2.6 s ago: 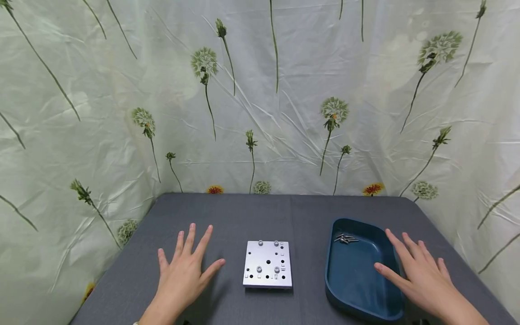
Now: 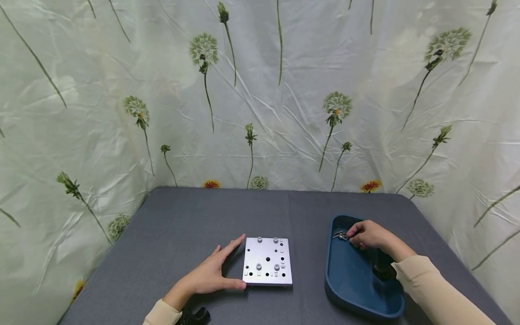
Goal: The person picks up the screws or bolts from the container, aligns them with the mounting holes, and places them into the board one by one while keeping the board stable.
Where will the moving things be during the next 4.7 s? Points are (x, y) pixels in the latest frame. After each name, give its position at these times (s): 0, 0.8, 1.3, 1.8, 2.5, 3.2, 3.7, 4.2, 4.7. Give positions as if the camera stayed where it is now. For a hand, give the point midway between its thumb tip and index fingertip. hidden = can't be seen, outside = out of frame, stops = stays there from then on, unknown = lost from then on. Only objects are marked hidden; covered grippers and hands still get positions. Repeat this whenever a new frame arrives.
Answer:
small silver screw: hidden hidden hidden hidden hidden hidden (335, 229) (316, 230) (302, 233)
right hand: (349, 241) (346, 242) (346, 243) (348, 244) (351, 239) (349, 230) (336, 228) (316, 228) (301, 232)

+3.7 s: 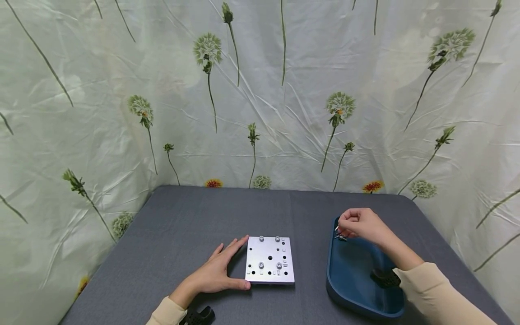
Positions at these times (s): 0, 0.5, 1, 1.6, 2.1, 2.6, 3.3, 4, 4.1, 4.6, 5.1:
small silver screw: (336, 228) (318, 229) (304, 232) (292, 235) (287, 238) (284, 240) stops
right hand: (338, 227) (318, 228) (303, 231) (291, 234) (285, 236) (282, 238) (281, 243) (279, 244) (280, 243) (283, 241) (290, 237)

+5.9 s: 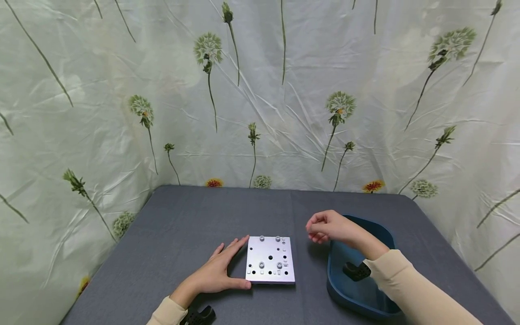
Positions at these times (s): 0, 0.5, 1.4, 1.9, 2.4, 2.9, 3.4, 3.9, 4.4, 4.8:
right hand: (305, 232) (313, 230) (329, 230) (340, 232) (347, 234) (349, 237) (346, 239) stops

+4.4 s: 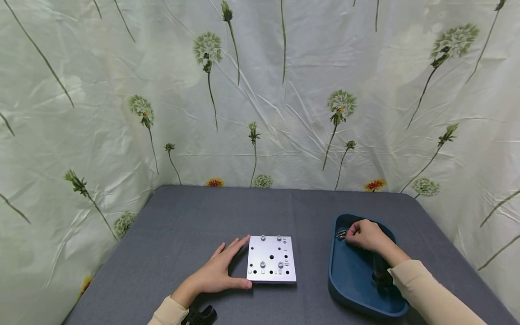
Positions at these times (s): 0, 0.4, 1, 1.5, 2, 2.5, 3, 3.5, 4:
small silver screw: (346, 239) (345, 237) (347, 233) (346, 230) (340, 229) (328, 230) (313, 232) (302, 234) (289, 238)
right hand: (348, 242) (349, 241) (349, 235) (346, 229) (338, 225) (325, 225) (312, 228) (299, 231) (286, 236)

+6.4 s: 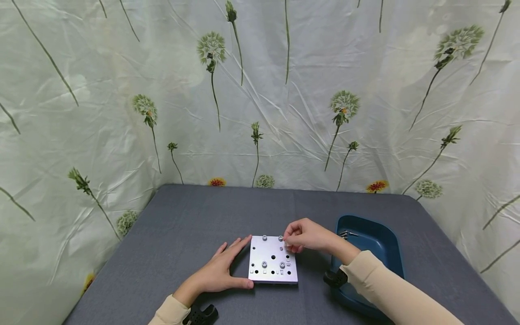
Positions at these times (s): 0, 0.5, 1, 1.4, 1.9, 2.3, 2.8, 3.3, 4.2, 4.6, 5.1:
right hand: (283, 245) (292, 240) (304, 234) (316, 229) (334, 225) (344, 227) (351, 231) (351, 235) stops

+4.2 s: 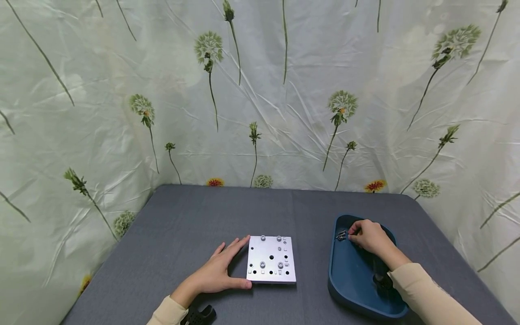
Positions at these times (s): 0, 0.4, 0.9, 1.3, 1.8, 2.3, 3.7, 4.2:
small silver screw: (349, 236) (348, 236) (346, 235) (342, 230) (334, 228) (327, 225) (289, 232) (277, 236)
right hand: (349, 238) (349, 238) (348, 236) (343, 232) (335, 229) (327, 225) (290, 231) (276, 235)

